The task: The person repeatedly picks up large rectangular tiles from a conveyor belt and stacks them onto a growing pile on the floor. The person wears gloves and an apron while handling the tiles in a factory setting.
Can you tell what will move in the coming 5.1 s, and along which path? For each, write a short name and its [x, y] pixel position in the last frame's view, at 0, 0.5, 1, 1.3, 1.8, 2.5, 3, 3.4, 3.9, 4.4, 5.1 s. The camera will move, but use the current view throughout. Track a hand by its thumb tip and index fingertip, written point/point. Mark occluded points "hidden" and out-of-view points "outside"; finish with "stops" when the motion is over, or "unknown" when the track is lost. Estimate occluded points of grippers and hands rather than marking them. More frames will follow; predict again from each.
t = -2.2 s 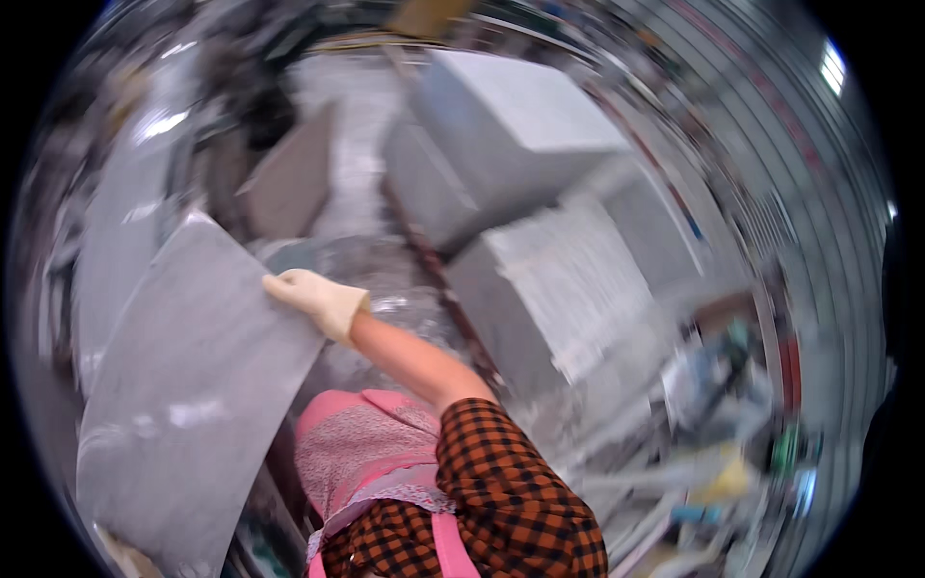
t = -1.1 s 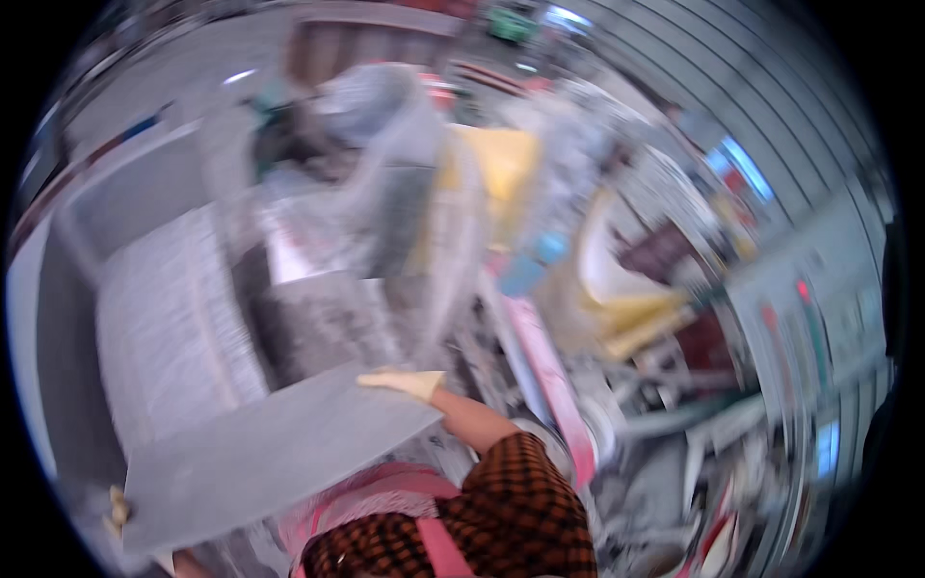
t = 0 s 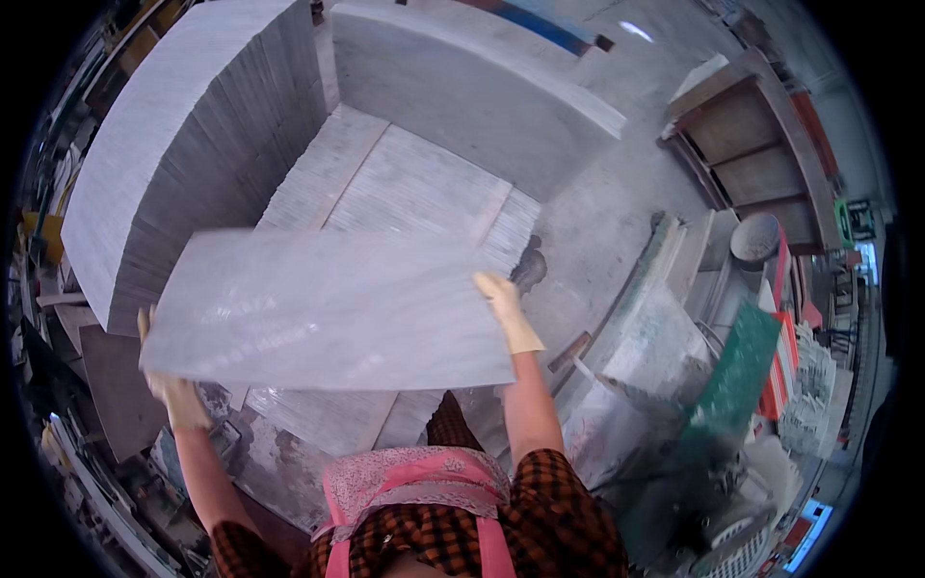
grey marble tile: [332, 308] [396, 204] [420, 180] [463, 122] [472, 106] stops
left hand: [179, 338]/[174, 308] [241, 150]/[261, 128] [251, 103]/[279, 101] [294, 43]/[291, 44] [255, 339]/[265, 340] [257, 446]/[263, 434] [258, 512]/[270, 511] [222, 471]/[229, 458] [266, 481]/[276, 473] [274, 517]/[280, 509] [262, 508]/[265, 497]
right hand: [480, 277]/[476, 275] [551, 245]/[541, 248] [558, 225]/[541, 230] [582, 190]/[554, 197] [632, 215]/[617, 215] [450, 350]/[451, 343] [484, 449]/[483, 445] [488, 442]/[486, 435] [510, 471]/[510, 464] [480, 463]/[480, 455] [485, 458]/[483, 452]

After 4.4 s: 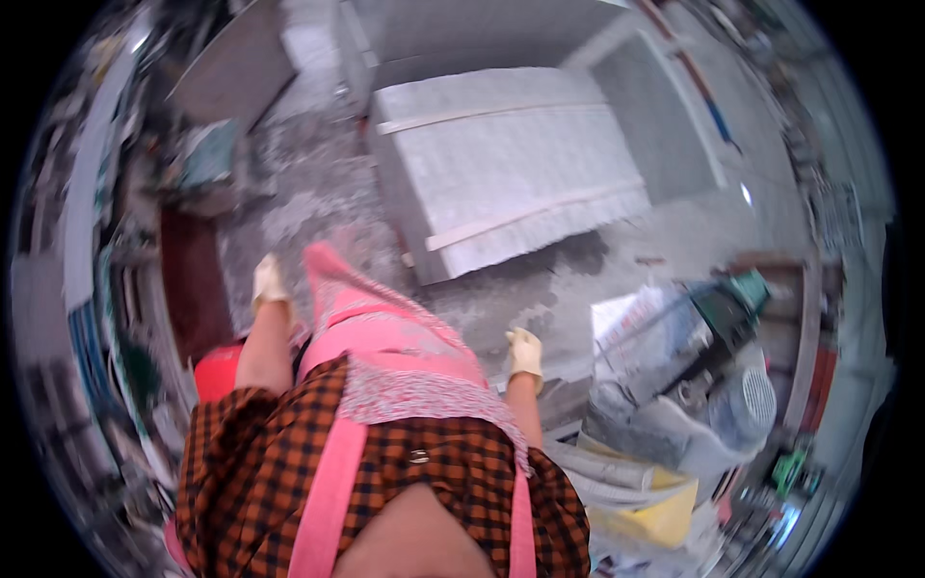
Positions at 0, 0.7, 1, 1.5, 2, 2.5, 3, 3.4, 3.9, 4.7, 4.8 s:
left hand: [275, 254]/[283, 258] [271, 239]/[275, 239] [275, 236]/[279, 238] [266, 241]/[275, 246] [273, 252]/[282, 256] [263, 273]/[273, 273] [221, 292]/[232, 289] [139, 282]/[144, 275] [107, 299]/[99, 307] [115, 315]/[103, 330] [115, 315]/[102, 330]
right hand: [516, 328]/[513, 329] [509, 339]/[504, 338] [511, 339]/[506, 338] [513, 336]/[507, 335] [501, 345]/[501, 332] [463, 271]/[464, 263] [406, 247]/[407, 241] [377, 221]/[380, 218] [348, 200]/[351, 201] [212, 171]/[215, 177] [212, 172]/[216, 178]

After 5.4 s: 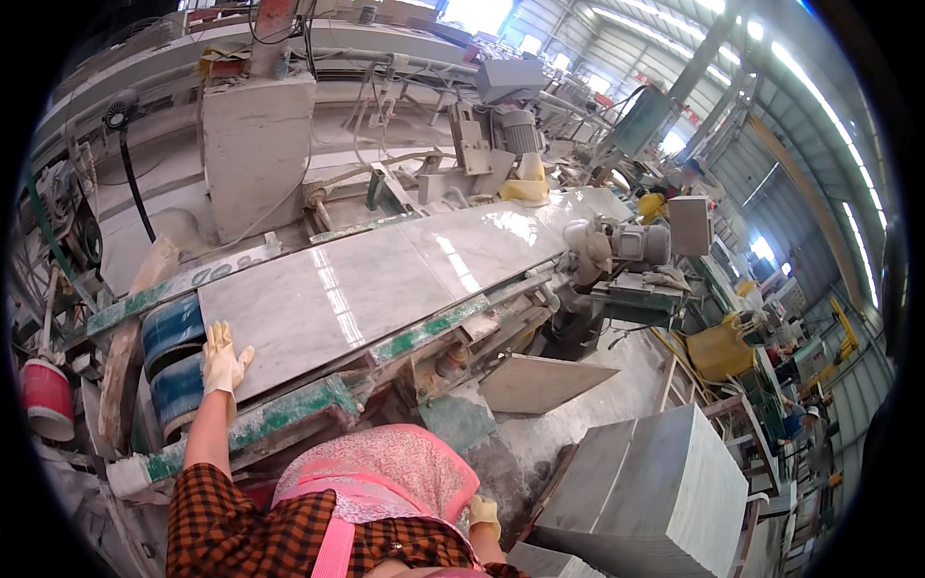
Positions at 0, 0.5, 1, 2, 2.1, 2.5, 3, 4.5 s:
left hand: [249, 351]/[223, 321] [226, 306]/[202, 288] [217, 298]/[199, 283] [222, 352]/[199, 332] stops
right hand: [474, 499]/[466, 500] [487, 536]/[484, 536] [486, 552]/[488, 550] outside outside outside stops

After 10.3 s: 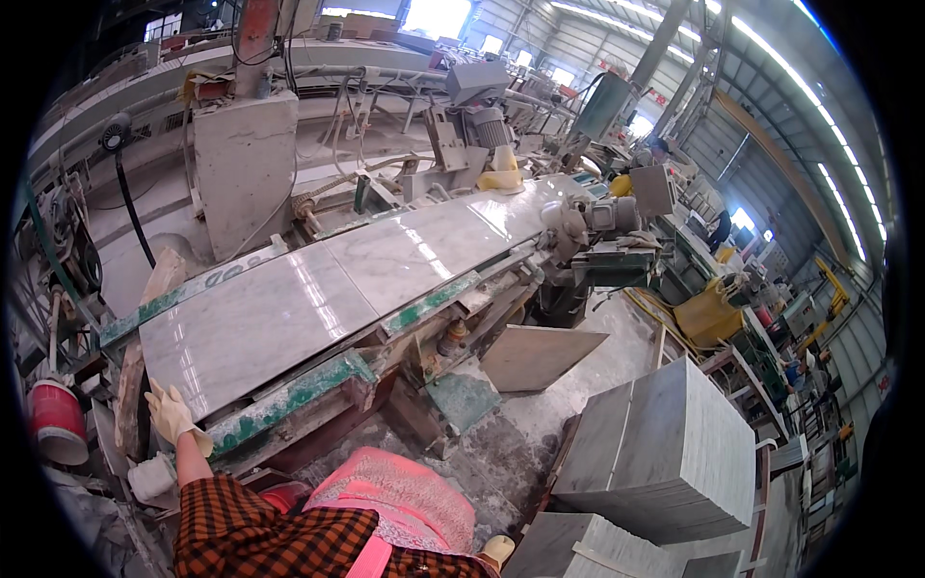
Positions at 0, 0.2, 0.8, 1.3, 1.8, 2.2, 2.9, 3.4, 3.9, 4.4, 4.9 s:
grey marble tile: [243, 328] [243, 328] [243, 328] [243, 328] [243, 328] [171, 282] [208, 285] [203, 277] [229, 275] [357, 322] [549, 565]
left hand: [169, 388]/[150, 379] [168, 389]/[149, 380] [164, 393]/[145, 386] [162, 397]/[144, 390] [172, 383]/[133, 388] [170, 382]/[132, 380] [132, 390]/[143, 386] [144, 399]/[150, 384] [139, 390]/[137, 391] [133, 308]/[141, 307] [508, 354]/[513, 352]
right hand: [500, 537]/[498, 539] [500, 538]/[495, 541] [499, 536]/[496, 538] [501, 527]/[498, 527] [495, 486]/[492, 490] [449, 351]/[449, 347] [323, 292]/[325, 302] [305, 294]/[313, 306] [338, 329]/[322, 315] [428, 351]/[409, 365] outside

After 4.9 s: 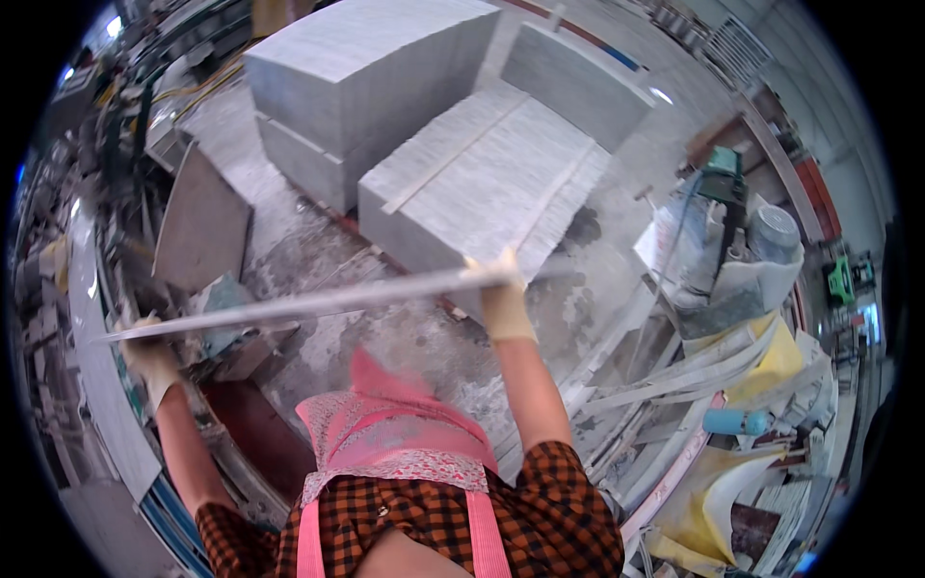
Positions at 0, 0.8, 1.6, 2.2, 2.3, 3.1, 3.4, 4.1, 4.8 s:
grey marble tile: [325, 303] [473, 229] [525, 130] [533, 129] [538, 124] [566, 90] stops
left hand: [134, 329]/[134, 320] [312, 214]/[325, 201] [440, 74]/[445, 71] [458, 69]/[461, 68] [464, 64]/[464, 65] [445, 167]/[437, 184] [406, 234]/[401, 242] [314, 344]/[320, 352] [255, 340]/[259, 337]
right hand: [497, 258]/[465, 264] [583, 222]/[575, 232] [610, 172]/[602, 179] [611, 174]/[603, 182] [613, 163]/[602, 170] [589, 158]/[578, 165] [520, 210]/[512, 220] [542, 239]/[535, 249] [513, 327]/[515, 328]

